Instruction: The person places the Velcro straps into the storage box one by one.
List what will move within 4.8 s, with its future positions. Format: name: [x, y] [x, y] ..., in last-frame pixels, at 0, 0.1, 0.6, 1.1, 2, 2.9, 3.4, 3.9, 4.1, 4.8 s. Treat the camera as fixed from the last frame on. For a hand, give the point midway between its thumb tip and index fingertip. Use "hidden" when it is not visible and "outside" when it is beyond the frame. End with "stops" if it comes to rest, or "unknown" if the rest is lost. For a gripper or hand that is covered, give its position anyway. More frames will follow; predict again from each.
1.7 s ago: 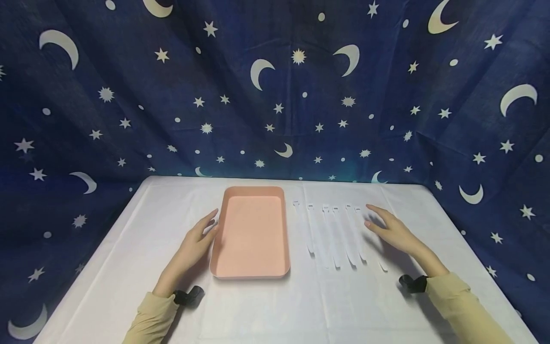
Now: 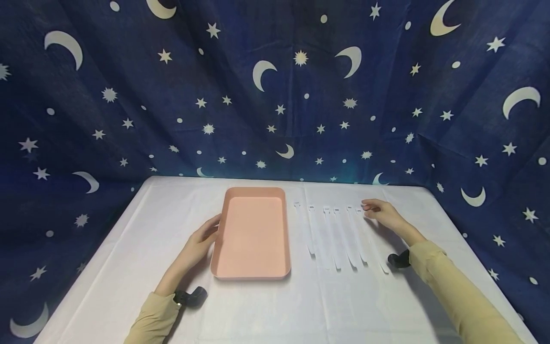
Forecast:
white Velcro strap: [372, 241] [372, 241] [372, 241] [371, 241] [371, 242] [376, 242] [379, 241] [386, 240] [388, 235] [360, 228]
right hand: [366, 208] [366, 208] [364, 209] [364, 211] [368, 210] [381, 204] [388, 206] [398, 204] [402, 199] [376, 189]

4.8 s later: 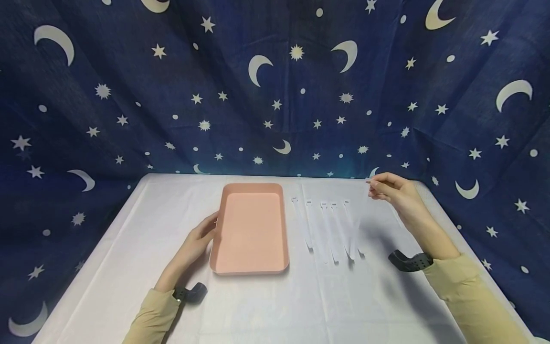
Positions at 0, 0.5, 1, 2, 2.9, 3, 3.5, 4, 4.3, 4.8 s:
white Velcro strap: [357, 222] [330, 217] [308, 215] [265, 219] [238, 224] [237, 225] [231, 231] [225, 233] stops
right hand: [372, 183] [344, 178] [320, 175] [274, 181] [245, 191] [244, 192] [238, 199] stops

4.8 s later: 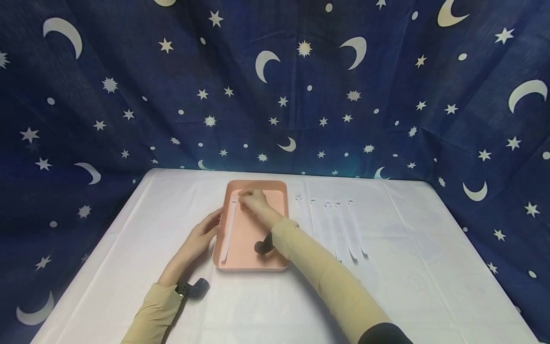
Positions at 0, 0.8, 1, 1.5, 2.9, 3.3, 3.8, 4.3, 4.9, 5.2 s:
right hand: [239, 197] [245, 197] [250, 198] [268, 202] [329, 214] [343, 211] [355, 205] [359, 200] stops

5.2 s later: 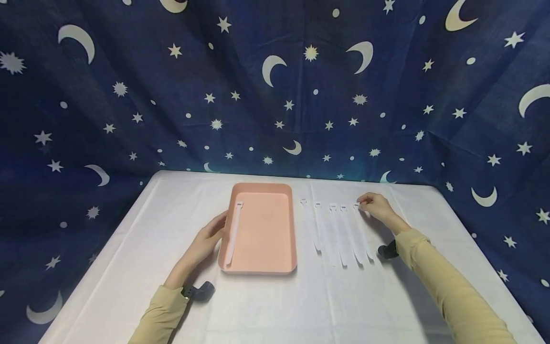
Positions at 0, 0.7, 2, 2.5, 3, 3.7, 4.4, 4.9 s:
white Velcro strap: [363, 232] [363, 233] [365, 230] [368, 231] [374, 232] [382, 232] [388, 230] [369, 226]
right hand: [362, 204] [362, 204] [377, 198] [383, 196] [391, 199] [404, 197] [409, 190] [389, 186]

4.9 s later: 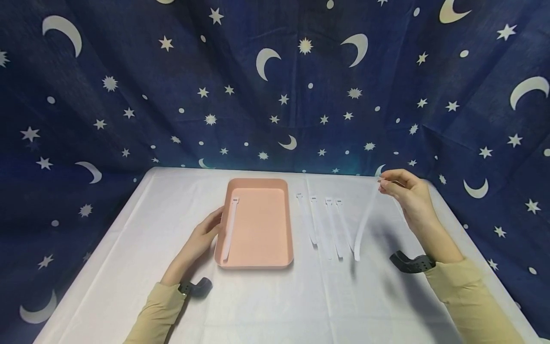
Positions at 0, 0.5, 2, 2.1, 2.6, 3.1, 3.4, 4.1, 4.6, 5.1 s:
white Velcro strap: [364, 219] [338, 216] [269, 213] [264, 214] [251, 219] [246, 224] [244, 225] [242, 227] stops
right hand: [384, 179] [356, 175] [278, 175] [274, 176] [260, 183] [253, 190] [250, 193] stops

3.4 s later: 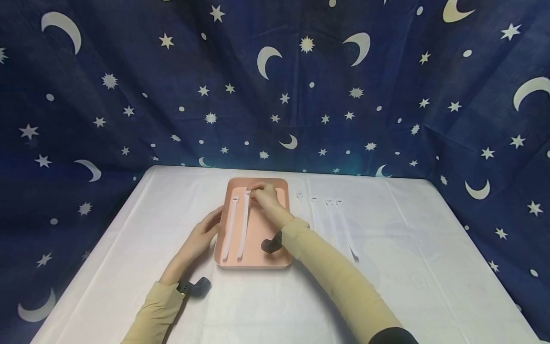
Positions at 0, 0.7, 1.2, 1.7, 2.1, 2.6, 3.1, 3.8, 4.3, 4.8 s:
right hand: [250, 193] [247, 197] [248, 198] [250, 195] [251, 192] [261, 194] [276, 198] [309, 203] [336, 203] [349, 201]

